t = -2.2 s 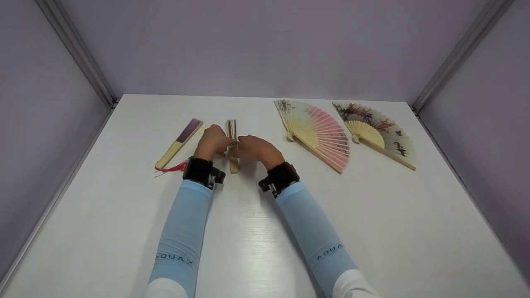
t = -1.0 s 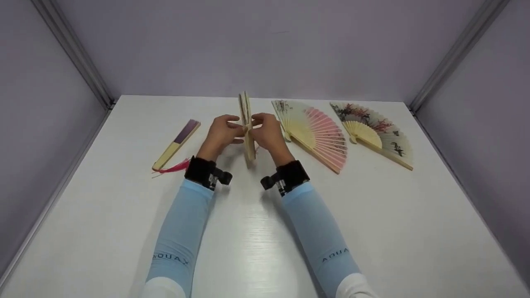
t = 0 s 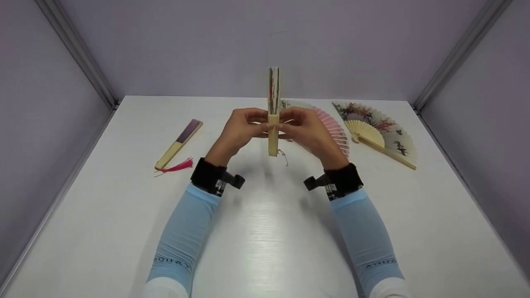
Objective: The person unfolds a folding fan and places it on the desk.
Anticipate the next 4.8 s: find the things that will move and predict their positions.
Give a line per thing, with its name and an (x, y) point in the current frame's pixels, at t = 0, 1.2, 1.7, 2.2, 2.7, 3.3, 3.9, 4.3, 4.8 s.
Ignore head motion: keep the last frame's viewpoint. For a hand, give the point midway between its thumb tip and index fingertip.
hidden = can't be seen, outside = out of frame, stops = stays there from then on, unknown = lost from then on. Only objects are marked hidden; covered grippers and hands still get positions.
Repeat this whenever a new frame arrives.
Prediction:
white folding fan with red blossoms: (273, 112) (273, 113) (273, 109) (272, 105) (271, 106) (270, 101) (272, 91) (271, 82) (273, 78)
left hand: (274, 121) (271, 122) (272, 120) (266, 119) (267, 121) (264, 117) (257, 108) (254, 105) (261, 105)
right hand: (274, 124) (274, 125) (275, 124) (279, 122) (279, 122) (283, 117) (291, 110) (296, 108) (299, 107)

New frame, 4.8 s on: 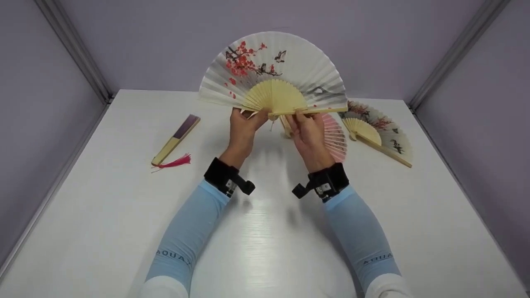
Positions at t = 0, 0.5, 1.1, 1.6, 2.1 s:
white folding fan with red blossoms: (273, 74) (274, 74) (273, 77) (250, 71) hidden
left hand: (261, 101) (264, 103) (261, 102) (242, 93) unknown

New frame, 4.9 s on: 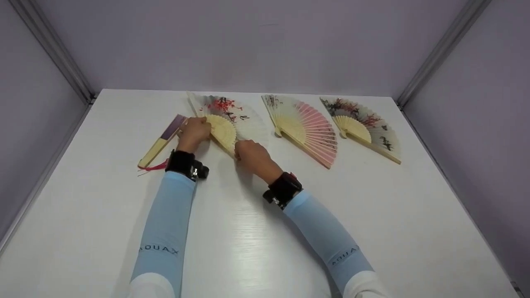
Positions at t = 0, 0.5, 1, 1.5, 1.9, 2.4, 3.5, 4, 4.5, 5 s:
purple folding fan with red tassel: (163, 141) (163, 141) (163, 141) (163, 141) (163, 141) (163, 141) (166, 140) (174, 143) (179, 141) (233, 119)
left hand: (208, 120) (208, 122) (214, 126) (214, 127) (218, 126) (217, 124) (171, 142) (172, 146) (183, 139) (239, 117)
right hand: (241, 159) (242, 159) (244, 159) (246, 159) (251, 157) (251, 161) (212, 125) (181, 140) (187, 129) (236, 111)

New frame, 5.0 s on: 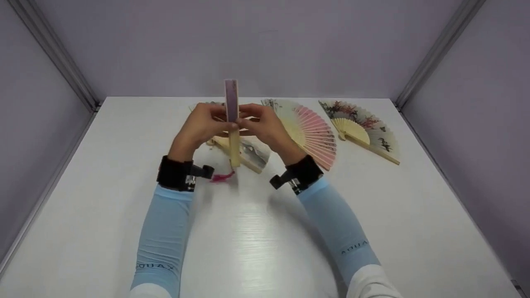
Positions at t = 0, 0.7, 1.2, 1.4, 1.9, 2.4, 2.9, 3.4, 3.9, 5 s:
purple folding fan with red tassel: (234, 124) (263, 128) (268, 117) (267, 117) (266, 108) (264, 101) (264, 97) (262, 83) (260, 72) (244, 72)
left hand: (239, 122) (268, 130) (268, 127) (266, 126) (260, 122) (255, 116) (251, 112) (242, 101) (237, 96) (228, 96)
right hand: (235, 116) (267, 132) (271, 123) (270, 124) (274, 121) (282, 117) (282, 113) (289, 107) (294, 107) (295, 107)

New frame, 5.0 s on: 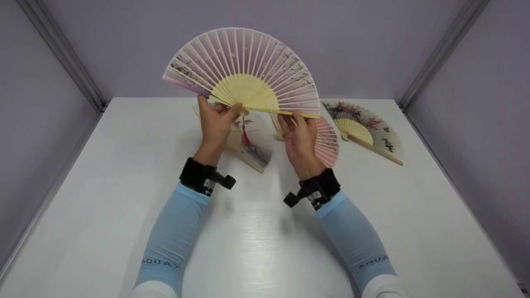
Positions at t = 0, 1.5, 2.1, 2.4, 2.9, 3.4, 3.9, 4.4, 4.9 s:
purple folding fan with red tassel: (244, 72) (154, 115) (162, 130) stops
left hand: (229, 95) (135, 112) (139, 131) (141, 134) (145, 136) unknown
right hand: (296, 106) (190, 161) (181, 168) (181, 172) (173, 178) (171, 179) (170, 180) (172, 179) (173, 175)

